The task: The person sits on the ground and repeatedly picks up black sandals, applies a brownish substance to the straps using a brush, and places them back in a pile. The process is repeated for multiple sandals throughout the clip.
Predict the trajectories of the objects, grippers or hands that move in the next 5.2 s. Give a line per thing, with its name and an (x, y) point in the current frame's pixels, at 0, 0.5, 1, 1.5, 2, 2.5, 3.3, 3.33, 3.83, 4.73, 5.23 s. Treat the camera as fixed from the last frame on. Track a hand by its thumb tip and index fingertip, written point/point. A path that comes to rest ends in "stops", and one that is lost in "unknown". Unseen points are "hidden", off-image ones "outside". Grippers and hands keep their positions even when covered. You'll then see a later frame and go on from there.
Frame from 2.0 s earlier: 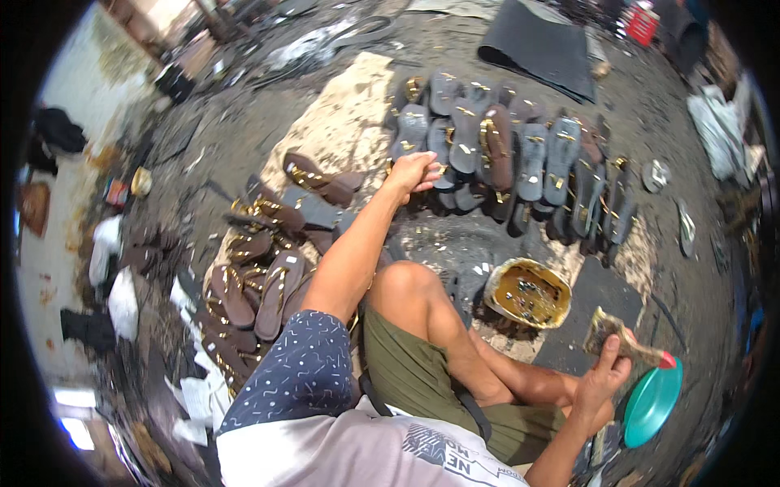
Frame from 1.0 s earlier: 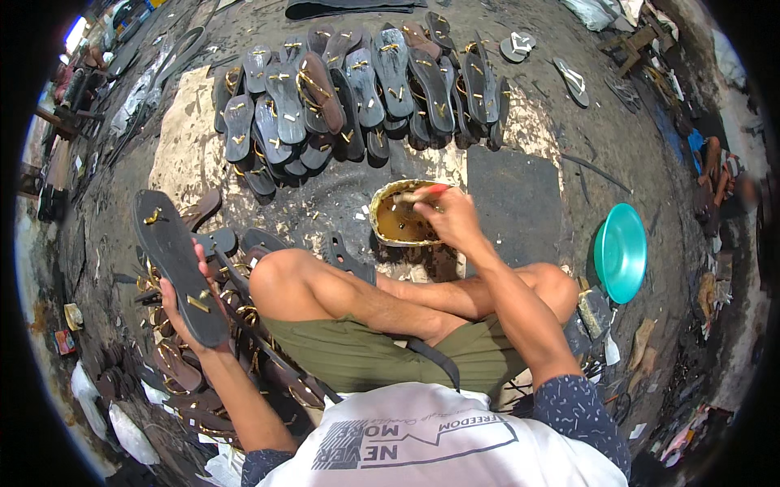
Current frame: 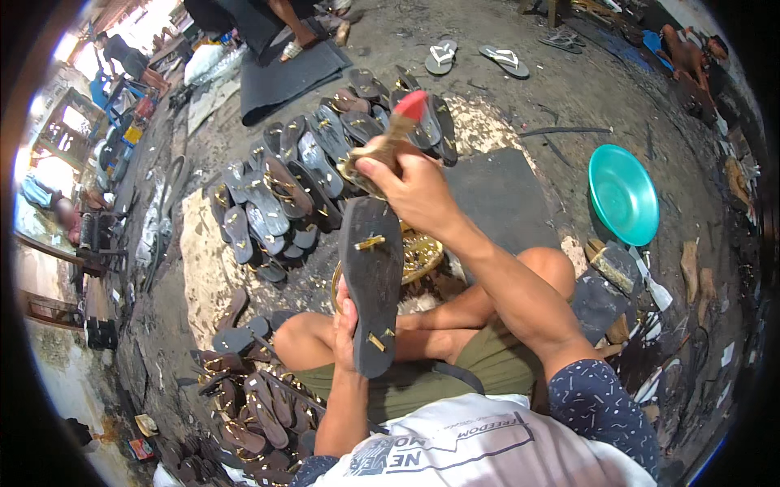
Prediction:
red-tipped glue brush: (384, 146) (379, 187) (406, 290) (434, 271) (577, 211) (505, 198) (408, 218) (414, 216) (406, 167) (408, 203) (431, 197)
black-soled sandal with gold straps: (372, 286) (355, 277) (317, 228) (322, 223) (380, 118) stops
black-soled sandal with gold straps: (233, 309) (233, 309) (233, 309) (233, 309) (233, 309) (233, 312) (281, 348) (288, 351) (294, 303) (362, 271) (374, 245)
left hand: (343, 299)/(346, 264) (323, 290)/(325, 259) (297, 248)/(291, 219) (304, 231)/(331, 214) (379, 167)/(391, 168) (211, 295)/(219, 296) (270, 372)/(268, 361) (279, 371)/(272, 359) (270, 318)/(296, 289) (322, 291)/(355, 269) (329, 290)/(324, 283)
right hand: (365, 165)/(366, 157) (368, 208)/(354, 190) (383, 317)/(376, 297) (399, 296)/(395, 266) (558, 210)/(559, 194) (493, 201)/(494, 189) (398, 231)/(395, 222) (408, 234)/(405, 222) (391, 184)/(396, 180) (402, 202)/(394, 202) (415, 203)/(418, 205)

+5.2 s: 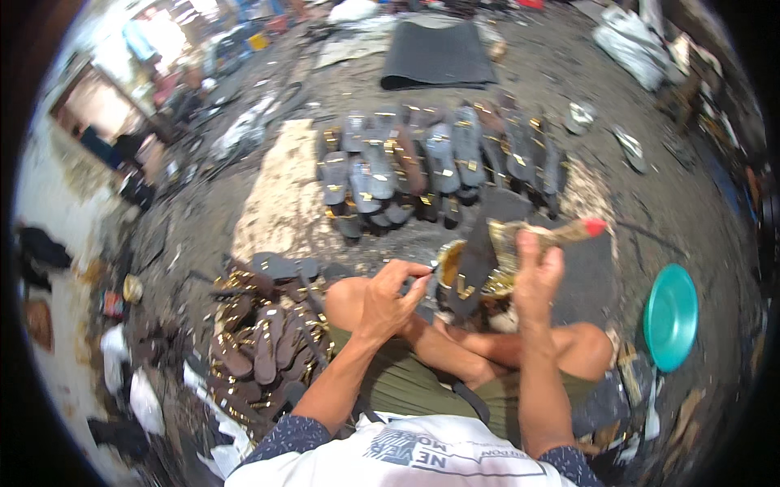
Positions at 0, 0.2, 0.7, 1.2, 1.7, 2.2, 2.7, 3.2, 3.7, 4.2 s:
red-tipped glue brush: (542, 237) (572, 245) (514, 244) (516, 210) (476, 309) (596, 294) (666, 338) (619, 252) (539, 231) (531, 249)
black-soled sandal with gold straps: (479, 252) (507, 256) (442, 281) (433, 292) (430, 241) (458, 233) (539, 104) (534, 117) stops
black-soled sandal with gold straps: (232, 356) (232, 356) (232, 356) (232, 356) (232, 356) (232, 356) (232, 356) (232, 356) (226, 333) (334, 305)
left hand: (413, 270)/(413, 262) (288, 206)/(299, 198) (399, 276)/(459, 277) (394, 286)/(448, 281) (401, 227)/(440, 226) (445, 208)/(472, 211) (525, 111)/(530, 116) (321, 202)/(337, 228) (230, 340)/(227, 348) (344, 335)/(325, 304)
right hand: (529, 235)/(527, 238) (561, 238)/(556, 235) (511, 246)/(504, 238) (496, 220)/(498, 207) (449, 319)/(454, 301) (559, 308)/(566, 292) (658, 334)/(660, 326) (619, 251)/(615, 243) (529, 241)/(532, 236) (522, 259)/(523, 250)

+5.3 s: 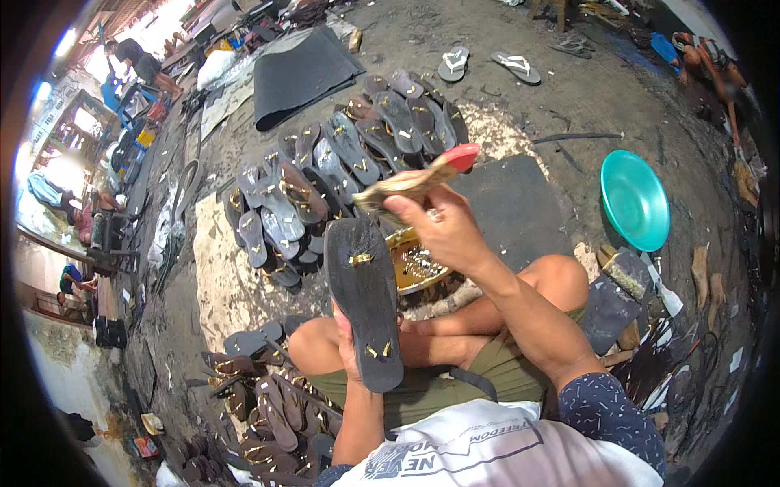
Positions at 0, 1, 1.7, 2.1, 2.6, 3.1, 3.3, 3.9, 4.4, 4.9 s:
red-tipped glue brush: (414, 180) (529, 255) (506, 195) (414, 240) (489, 201) (370, 285) (391, 178) (394, 301) (375, 306) (522, 221)
black-soled sandal with gold straps: (364, 302) (366, 232) (325, 166) stops
black-soled sandal with gold straps: (275, 412) (275, 412) (272, 418) (283, 383) (316, 352) (346, 293) (368, 299) (324, 266) (345, 251) (259, 221)
left hand: (327, 313)/(353, 285) (337, 227)/(361, 213) (268, 386)/(274, 393) (276, 393)/(260, 382) (344, 381)/(310, 361) (309, 307)/(339, 284) (321, 319)/(351, 293) (296, 285)/(323, 259) (315, 263)/(329, 241) (237, 247)/(256, 244)
right hand: (390, 210)/(387, 195) (482, 284)/(484, 261) (496, 205)/(494, 194) (418, 248)/(416, 239) (495, 211)/(487, 200) (351, 298)/(344, 283) (372, 216)/(371, 203) (365, 329)/(359, 310) (366, 322)/(353, 304) (499, 227)/(505, 211)

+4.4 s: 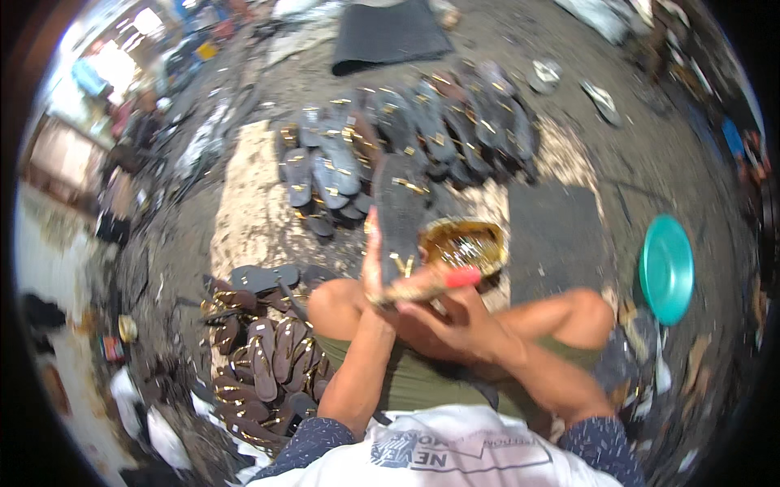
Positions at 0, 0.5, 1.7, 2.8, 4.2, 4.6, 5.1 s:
red-tipped glue brush: (424, 287) (579, 249) (478, 209) (471, 153) (622, 269) (597, 247) (562, 205)
black-soled sandal with gold straps: (399, 222) (312, 165) stops
black-soled sandal with gold straps: (264, 278) (264, 278) (322, 318) (403, 279) (454, 191) (457, 113) (457, 113)
left hand: (366, 225)/(386, 207) (276, 185)/(296, 188) (298, 336)/(289, 327) (362, 287)/(378, 257) (427, 177)/(453, 171) (403, 171)/(419, 178) (274, 358)/(259, 355)
right hand: (409, 301)/(403, 280) (558, 247)/(564, 234) (472, 229)/(470, 217) (439, 184)/(441, 170) (587, 269)/(597, 248) (578, 245)/(583, 236) (552, 206)/(549, 205)

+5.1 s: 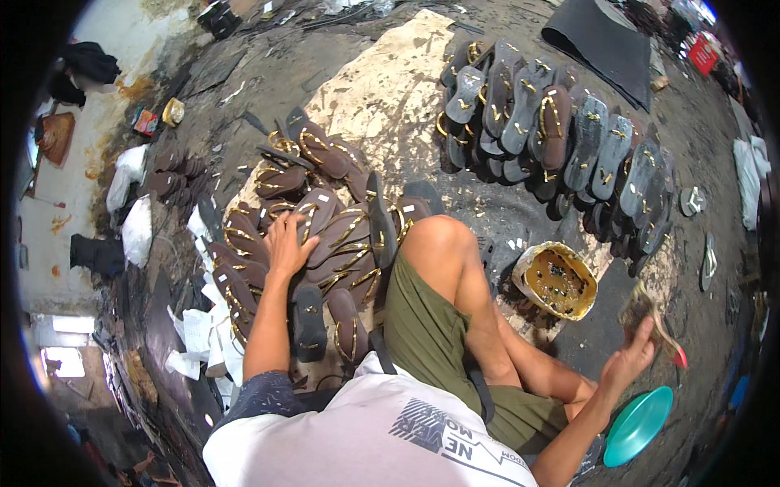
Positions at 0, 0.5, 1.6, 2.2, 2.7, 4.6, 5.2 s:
red-tipped glue brush: (652, 325) (568, 271) (653, 243) (540, 326) (543, 316) (600, 307) (585, 284)
black-soled sandal with gold straps: (310, 220) (323, 210) (533, 286) (552, 226) (553, 210) (551, 97) (551, 97)
black-soled sandal with gold straps: (338, 236) (338, 236) (338, 236) (338, 236) (338, 236) (411, 212) (518, 256)
left hand: (314, 232)/(302, 218) (318, 213)/(320, 196) (513, 267)/(532, 253) (535, 196)/(564, 207) (536, 182)/(562, 200) (408, 251)/(403, 221) (503, 243)/(524, 224)
right hand: (648, 320)/(643, 315) (564, 279)/(571, 270) (629, 248)/(628, 233) (522, 320)/(531, 299) (521, 314)/(540, 294) (599, 307)/(603, 297) (557, 281)/(576, 264)

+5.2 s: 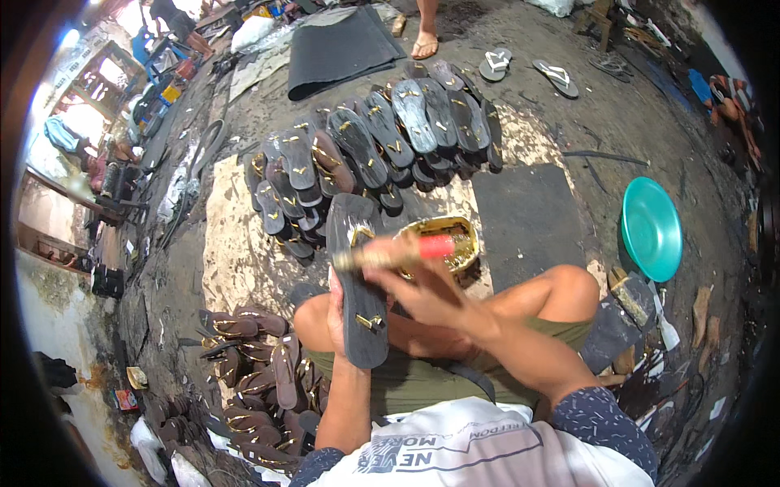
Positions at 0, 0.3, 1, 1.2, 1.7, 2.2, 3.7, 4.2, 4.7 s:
red-tipped glue brush: (392, 253) (434, 157) (412, 309) (389, 214) (588, 246) (552, 209) (401, 273) (461, 160) (412, 294)
black-soled sandal with gold straps: (358, 280) (380, 285) (337, 248) (374, 242) (409, 187) (385, 122) stops
black-soled sandal with gold straps: (285, 371) (285, 371) (285, 371) (285, 371) (285, 371) hidden (374, 269) (383, 278) (357, 217)
left hand: (335, 286)/(347, 256) (356, 296)/(365, 265) (309, 251)/(325, 224) (341, 242)/(349, 218) (380, 182)/(402, 171) (245, 298)/(279, 311) (352, 277)/(375, 255) (344, 288)/(373, 263) (327, 233)/(335, 205)
right hand: (369, 276)/(365, 254) (400, 195)/(398, 185) (390, 327)/(381, 311) (380, 265)/(374, 246) (554, 254)/(566, 232) (535, 214)/(537, 202) (387, 281)/(385, 260) (421, 186)/(416, 176) (387, 306)/(388, 283)

